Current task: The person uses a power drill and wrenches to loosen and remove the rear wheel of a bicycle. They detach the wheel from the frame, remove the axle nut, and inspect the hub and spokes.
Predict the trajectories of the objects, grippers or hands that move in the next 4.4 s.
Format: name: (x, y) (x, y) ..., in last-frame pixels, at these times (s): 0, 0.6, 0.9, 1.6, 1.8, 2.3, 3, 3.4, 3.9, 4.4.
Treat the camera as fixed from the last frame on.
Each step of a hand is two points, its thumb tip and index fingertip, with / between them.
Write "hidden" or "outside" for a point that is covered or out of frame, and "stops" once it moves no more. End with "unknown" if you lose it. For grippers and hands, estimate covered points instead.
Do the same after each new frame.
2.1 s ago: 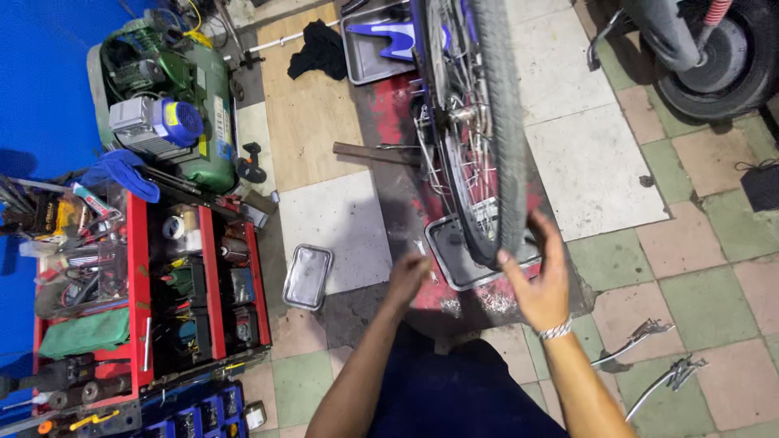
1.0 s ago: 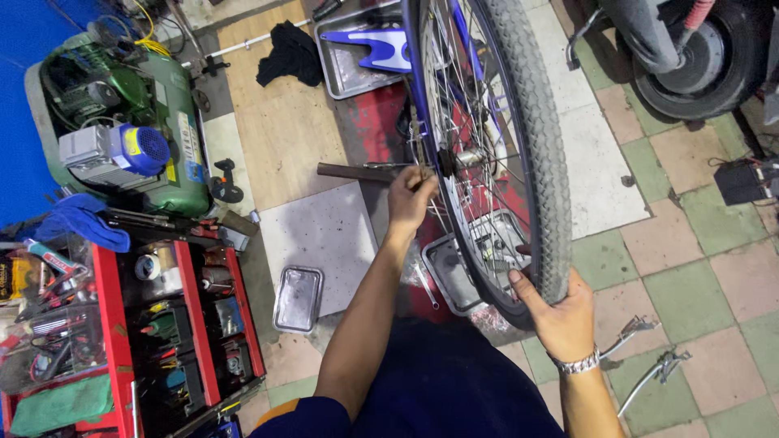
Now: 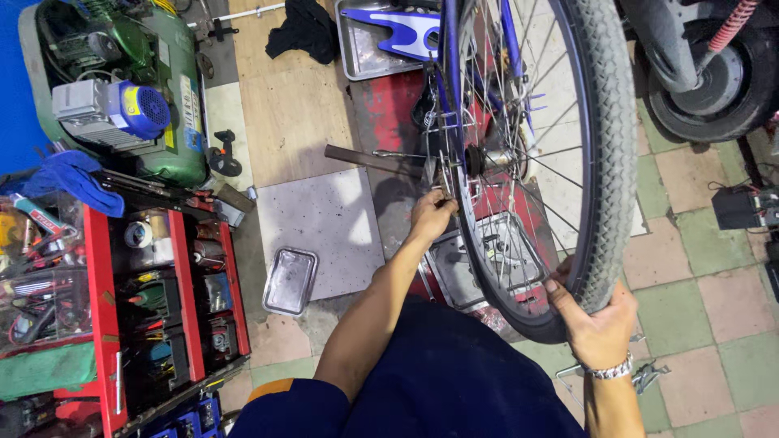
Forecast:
bicycle wheel with grey tire: (505, 156) (514, 157) (504, 154) (516, 161) (520, 164) (470, 161) (451, 165) (453, 164) (498, 156) (503, 169)
left hand: (456, 199)/(456, 197) (457, 205)/(454, 204) (492, 246)/(476, 260) (486, 274)/(479, 285) (467, 245)/(469, 243) (489, 200)/(480, 176) (491, 183)/(472, 199) (490, 186)/(471, 202) (516, 191)/(513, 166) (457, 156)/(446, 149)
right hand: (551, 285)/(564, 275) (559, 282)/(573, 271) (559, 281)/(574, 269) (542, 295)/(554, 285) (516, 307)/(531, 285) (499, 323)/(509, 276) (509, 171)/(498, 163) (492, 177)/(494, 168) (565, 253)/(582, 169) (544, 226)/(576, 171)

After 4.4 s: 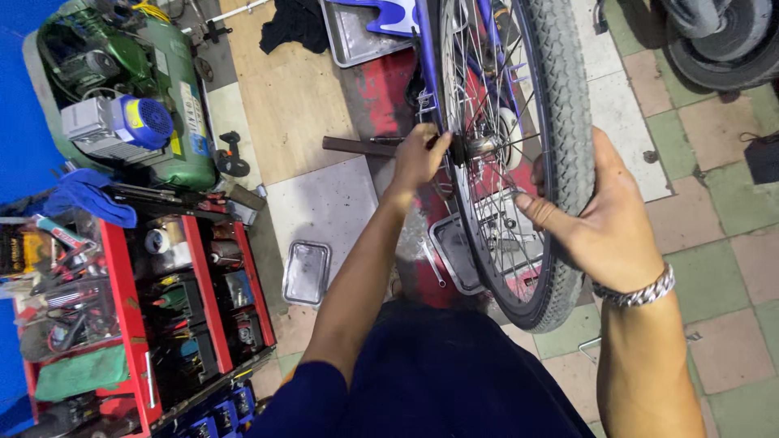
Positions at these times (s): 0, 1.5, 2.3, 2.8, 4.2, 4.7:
bicycle wheel with grey tire: (493, 144) (610, 316) outside (617, 411) outside (636, 422)
round silver band brake: (509, 139) (635, 294) outside (612, 402) hidden (632, 421)
small metal axle nut: hidden hidden (519, 346) (497, 314) outside (488, 326)
left hand: (446, 135)/(435, 129) (532, 305)/(524, 274) (519, 347)/(520, 341) (508, 308)/(504, 304) outside (500, 332)/(497, 330)
right hand: (521, 203)/(550, 142) outside outside outside outside outside

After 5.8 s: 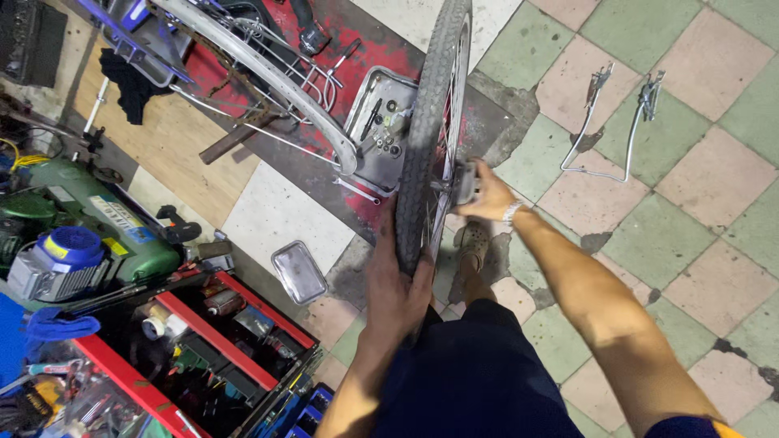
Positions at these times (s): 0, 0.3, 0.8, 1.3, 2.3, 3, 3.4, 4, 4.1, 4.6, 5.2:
bicycle wheel with grey tire: (432, 180) (426, 183) (447, 181) (439, 180) (492, 178) (486, 187) (486, 192) (548, 205) (562, 210) (578, 231) (576, 237)
round silver band brake: (464, 185) (557, 201) (567, 237) (567, 229) (385, 270) (384, 160) stops
left hand: (424, 249)/(386, 196) (418, 251)/(379, 196) (440, 237)/(403, 177) (437, 233)/(395, 178) (373, 278)/(383, 261) (396, 161)/(398, 160) (448, 185)/(448, 168) (507, 181)/(488, 196) (508, 183)/(492, 208) (530, 232)/(537, 202) (537, 236)/(527, 211)
right hand: (457, 212)/(470, 156) (613, 175)/(535, 170) (653, 194)/(542, 191) (629, 203)/(556, 190) (458, 275)/(525, 229) (481, 313)/(539, 270) (466, 304)/(515, 262) (595, 335)/(643, 296) (625, 341)/(668, 307) (651, 365)/(694, 329) (637, 364)/(675, 332)

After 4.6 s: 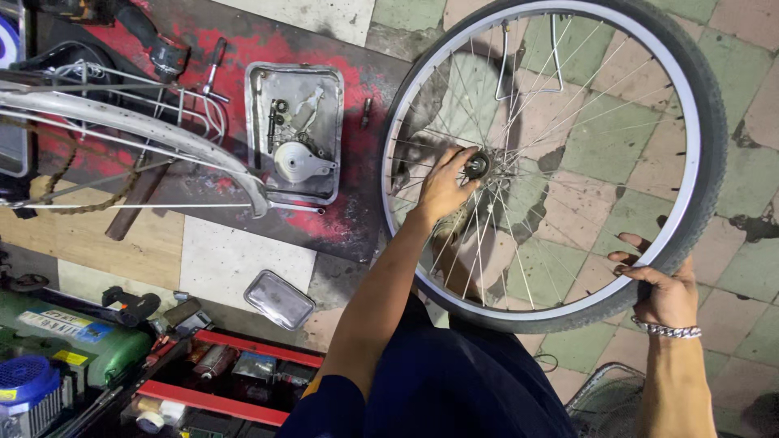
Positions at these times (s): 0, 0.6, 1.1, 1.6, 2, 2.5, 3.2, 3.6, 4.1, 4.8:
left hand: (477, 182)/(473, 148) (485, 182)/(467, 160) (484, 183)/(469, 153) (482, 183)/(466, 154) (480, 184)/(466, 158) (485, 180)/(462, 164) (478, 191)/(467, 160) (477, 199)/(462, 163) (482, 203)/(467, 188) (478, 188)/(462, 181)
right hand: (632, 274)/(662, 223) (619, 277)/(645, 230) (621, 278)/(647, 230) (620, 277)/(646, 230) (619, 279)/(646, 232) (618, 281)/(646, 233) (620, 280)/(648, 231) (622, 279)/(649, 232) (618, 280)/(644, 233) (613, 276)/(638, 232)

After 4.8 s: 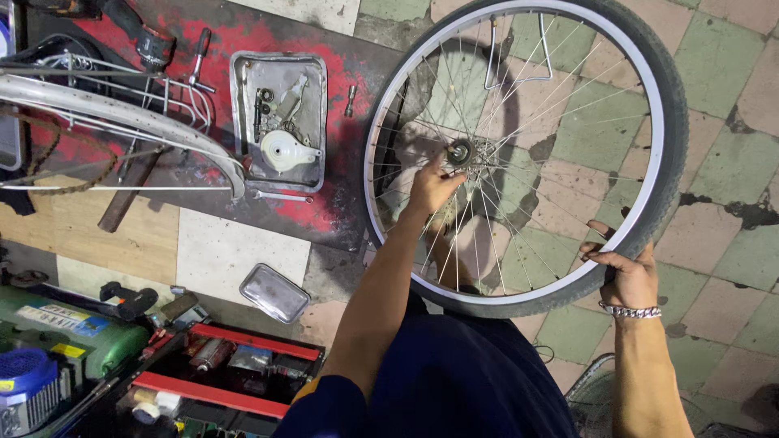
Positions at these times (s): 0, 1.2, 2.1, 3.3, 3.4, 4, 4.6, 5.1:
bicycle wheel with grey tire: (502, 153) (487, 153) (442, 158) (394, 162) (384, 163) (325, 173) (305, 185) (312, 193)
left hand: (464, 175)/(450, 169) (431, 136)/(422, 134) (382, 133)/(379, 137) (342, 138)/(344, 148) (337, 138)/(341, 153) (311, 158)/(323, 162) (297, 171)/(300, 165) (226, 268)/(208, 223)
right hand: (598, 260)/(623, 215) (560, 254)/(587, 217) (495, 271)/(526, 223) (413, 288)/(440, 240) (400, 290)/(434, 238) (327, 320)/(349, 258) (310, 347)/(311, 284) (318, 337)/(323, 283)

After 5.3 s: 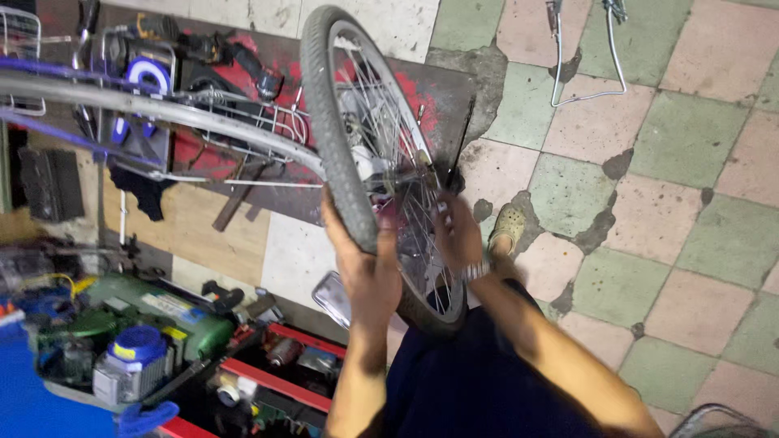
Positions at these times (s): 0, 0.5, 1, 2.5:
bicycle wheel with grey tire: (387, 175) (388, 177) (392, 174) (744, 206)
left hand: (389, 217)/(323, 185) (398, 222)/(335, 190) (400, 216)/(339, 184) outside/(778, 186)
right hand: (436, 215)/(441, 200) (431, 161)/(442, 171) (435, 165)/(443, 175) (653, 320)/(652, 317)

